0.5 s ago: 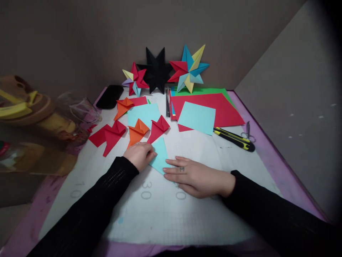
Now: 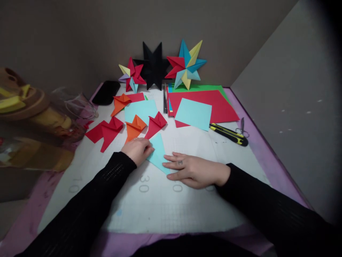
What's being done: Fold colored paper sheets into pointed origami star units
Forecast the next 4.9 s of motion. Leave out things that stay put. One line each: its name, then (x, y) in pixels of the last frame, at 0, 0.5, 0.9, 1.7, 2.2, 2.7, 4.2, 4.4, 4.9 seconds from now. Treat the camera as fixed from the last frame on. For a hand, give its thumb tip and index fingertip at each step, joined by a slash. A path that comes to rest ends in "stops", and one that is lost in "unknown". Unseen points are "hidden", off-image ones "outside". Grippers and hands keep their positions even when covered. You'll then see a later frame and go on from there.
left hand: (153, 148)/(148, 152) (157, 157)/(153, 155) (157, 154)/(154, 154) (158, 153)/(154, 154) (155, 151)/(150, 152) (153, 149)/(150, 150) (158, 172)/(163, 158) (162, 211)/(167, 172) (134, 162)/(135, 147)
right hand: (180, 179)/(168, 180) (183, 178)/(169, 181) (183, 179)/(168, 181) (186, 181)/(171, 185) (188, 182)/(172, 189) (180, 184)/(167, 184) (171, 190)/(155, 188) (170, 193)/(159, 186) (172, 196)/(159, 186)

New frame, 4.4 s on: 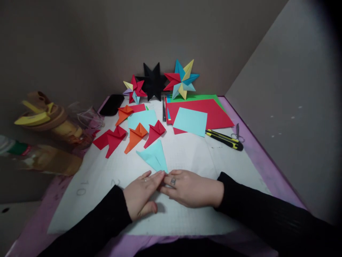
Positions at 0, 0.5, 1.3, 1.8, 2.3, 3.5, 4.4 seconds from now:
left hand: (161, 212)/(165, 175) (136, 166)/(137, 153) (162, 191)/(166, 170) (166, 207)/(171, 180) (165, 208)/(171, 184) (160, 188)/(161, 166) (150, 169)/(154, 167)
right hand: (169, 195)/(158, 189) (170, 199)/(158, 189) (174, 178)/(165, 180) (179, 178)/(175, 188) (175, 179)/(165, 181) (175, 179)/(166, 182) (176, 158)/(178, 158)

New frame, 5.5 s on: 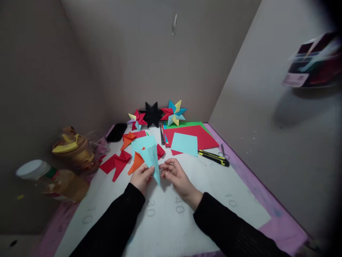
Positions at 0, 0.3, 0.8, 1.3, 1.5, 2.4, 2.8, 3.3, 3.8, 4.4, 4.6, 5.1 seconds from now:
light blue folded paper triangle: (152, 159) (154, 164) (161, 164) (159, 161) (154, 162) (150, 163) (151, 160) (147, 155) (167, 164) (169, 166) (161, 160) (166, 166)
left hand: (156, 167)/(155, 169) (162, 173)/(161, 173) (162, 171)/(159, 172) (157, 169)/(155, 170) (158, 170)/(154, 169) (161, 172)/(160, 170) (161, 171)/(156, 168) (156, 168)/(151, 164) (170, 180)/(164, 175) (168, 181)/(163, 175) (164, 175)/(158, 170) (169, 182)/(163, 173)
right hand: (165, 173)/(166, 165) (162, 181)/(162, 172) (164, 181)/(171, 178) (165, 175)/(163, 173) (165, 177)/(160, 175) (166, 174)/(164, 173) (162, 176)/(166, 177) (161, 184)/(163, 188) (166, 172)/(165, 172) (183, 156)/(182, 159) (178, 161)/(178, 159) (181, 157)/(184, 163)

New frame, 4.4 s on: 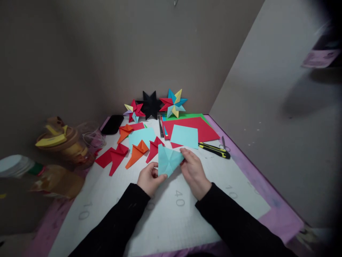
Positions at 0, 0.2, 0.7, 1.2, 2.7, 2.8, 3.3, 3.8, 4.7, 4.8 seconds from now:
light blue folded paper triangle: (168, 159) (159, 153) (165, 159) (166, 154) (173, 149) (170, 156) (165, 160) (165, 158) (167, 156) (169, 153)
left hand: (167, 175)/(162, 168) (163, 168)/(157, 164) (169, 175)/(162, 167) (167, 172)/(160, 166) (161, 169)/(161, 164) (160, 170)/(160, 160) (160, 169)/(160, 167) (163, 170)/(163, 166) stops
right hand: (183, 149)/(183, 152) (178, 153)/(178, 152) (181, 149)/(185, 156) (164, 165)/(165, 165) (171, 159)/(170, 160) (167, 163)/(166, 163) (168, 164)/(167, 165) (169, 164)/(168, 169) (170, 162)/(169, 165) (170, 161)/(171, 165)

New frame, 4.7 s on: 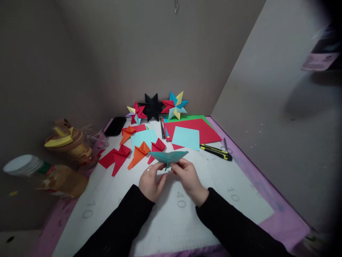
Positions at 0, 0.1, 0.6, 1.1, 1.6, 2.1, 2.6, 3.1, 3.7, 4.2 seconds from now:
light blue folded paper triangle: (168, 157) (170, 155) (173, 151) (177, 157) (176, 151) (182, 148) (179, 147) (173, 149) (169, 152) (166, 154)
left hand: (165, 174)/(165, 164) (164, 173)/(164, 165) (164, 171)/(164, 170) (165, 174)/(171, 166) (165, 171)/(166, 170) (165, 170)/(165, 171) (166, 173)/(166, 176) (166, 171)/(165, 173) (167, 172)/(164, 176) (165, 170)/(164, 173)
right hand: (171, 163)/(170, 166) (172, 162)/(172, 166) (172, 162)/(173, 166) (168, 169)/(168, 167) (168, 168)/(170, 168) (172, 162)/(174, 163) (170, 162)/(173, 166) (168, 163)/(170, 168) (166, 169)/(168, 172) (166, 170)/(165, 171)

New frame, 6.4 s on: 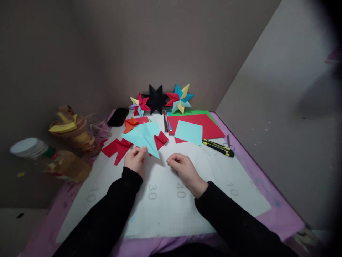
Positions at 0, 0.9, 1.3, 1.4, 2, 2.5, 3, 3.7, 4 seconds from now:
light blue folded paper triangle: (146, 137) (150, 148) (159, 143) (159, 143) (160, 141) (133, 137) (138, 136) (171, 151) (167, 149)
left hand: (147, 147)/(144, 155) (156, 151)/(154, 149) (163, 156)/(163, 158) (164, 158)/(162, 165) (137, 141)/(139, 142) (151, 147)/(148, 155) (154, 149)/(152, 158) (174, 169)/(167, 174) (172, 167)/(166, 172)
right hand: (166, 161)/(168, 163) (161, 169)/(170, 173) (164, 163)/(173, 170) (165, 163)/(174, 169) (165, 163)/(173, 169) (163, 164)/(166, 170) (164, 163)/(165, 167) (189, 143)/(191, 149) (169, 158)/(168, 156)

